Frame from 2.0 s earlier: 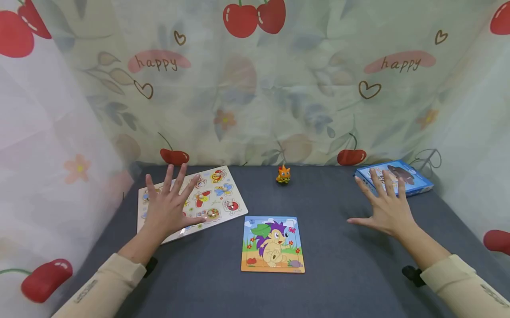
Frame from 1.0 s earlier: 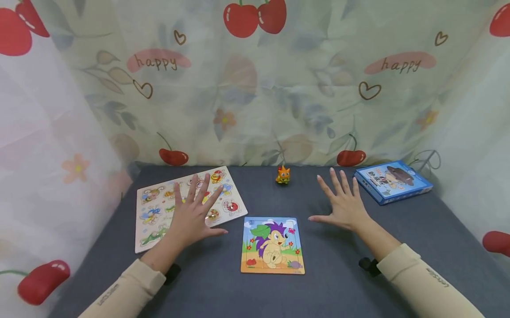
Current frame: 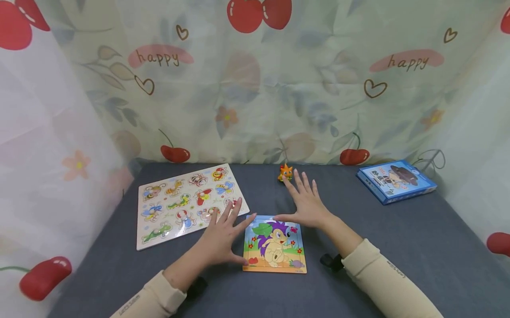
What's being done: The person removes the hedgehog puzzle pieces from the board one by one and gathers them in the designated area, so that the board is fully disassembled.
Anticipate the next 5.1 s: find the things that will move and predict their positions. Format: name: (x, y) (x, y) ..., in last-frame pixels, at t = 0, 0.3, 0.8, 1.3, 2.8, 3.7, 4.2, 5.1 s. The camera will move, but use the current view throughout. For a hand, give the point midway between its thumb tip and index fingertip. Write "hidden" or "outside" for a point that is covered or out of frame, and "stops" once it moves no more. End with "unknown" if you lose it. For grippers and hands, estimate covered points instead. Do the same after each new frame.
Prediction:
left hand: (254, 235) (256, 245) (258, 253) stops

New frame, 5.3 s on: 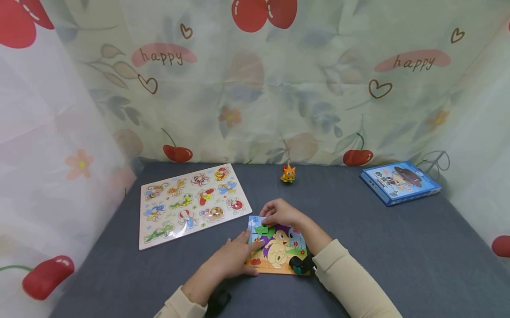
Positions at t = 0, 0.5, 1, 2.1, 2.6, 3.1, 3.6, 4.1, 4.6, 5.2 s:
blue and green corner puzzle piece: (261, 224) (277, 219) (299, 215) (325, 223) stops
right hand: (262, 218) (278, 211) (298, 207) (323, 215) (323, 217) (325, 217) (318, 209) (291, 210) (275, 218) (271, 221)

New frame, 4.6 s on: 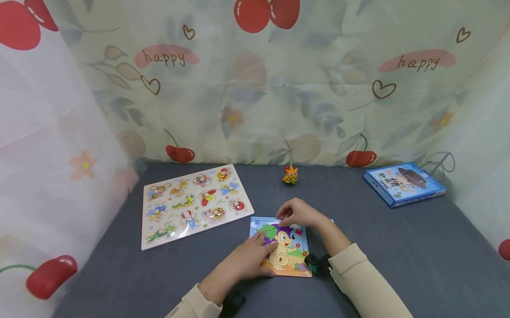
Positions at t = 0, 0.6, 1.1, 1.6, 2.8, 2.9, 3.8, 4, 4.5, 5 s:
green and purple edge puzzle piece: (278, 229) (277, 229) (277, 228) (276, 228) (277, 228) (277, 228) (301, 221) (311, 220) (333, 223) (349, 223)
right hand: (277, 220) (273, 222) (274, 221) (277, 220) (283, 221) (283, 221) (306, 214) (314, 214) (335, 216) (351, 217)

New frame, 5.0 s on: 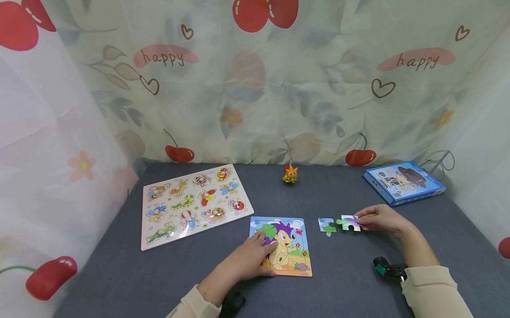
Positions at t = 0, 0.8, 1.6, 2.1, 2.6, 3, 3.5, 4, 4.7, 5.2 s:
right hand: (351, 216) (354, 218) (353, 220) (353, 220) (353, 220) (353, 220) (353, 216) (337, 210) (297, 213) (290, 221)

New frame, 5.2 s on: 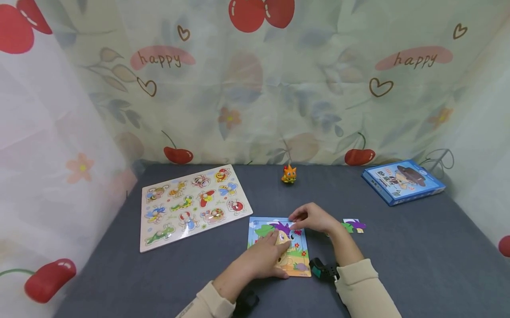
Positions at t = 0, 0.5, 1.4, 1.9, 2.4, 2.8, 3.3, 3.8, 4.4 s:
corner puzzle piece with pink butterfly: (292, 230) (292, 229) (292, 229) (292, 228) (292, 228) (300, 224) (325, 219) (350, 217) (370, 218)
right hand: (289, 221) (288, 224) (288, 222) (290, 220) (291, 219) (299, 214) (324, 210) (347, 208) (367, 208)

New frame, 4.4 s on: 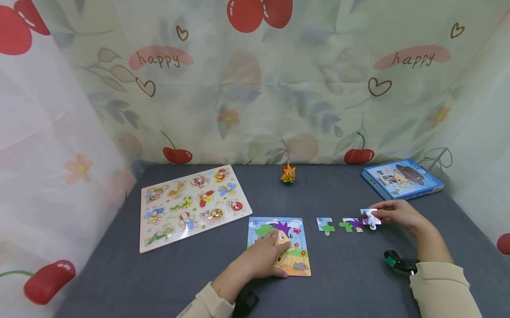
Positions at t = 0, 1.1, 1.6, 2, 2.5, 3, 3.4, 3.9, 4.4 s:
corner puzzle piece with pink butterfly: (370, 217) (379, 224) stops
right hand: (366, 207) (374, 217) (374, 218) (375, 218) (375, 218) (375, 218) (376, 218) (375, 218) (367, 211)

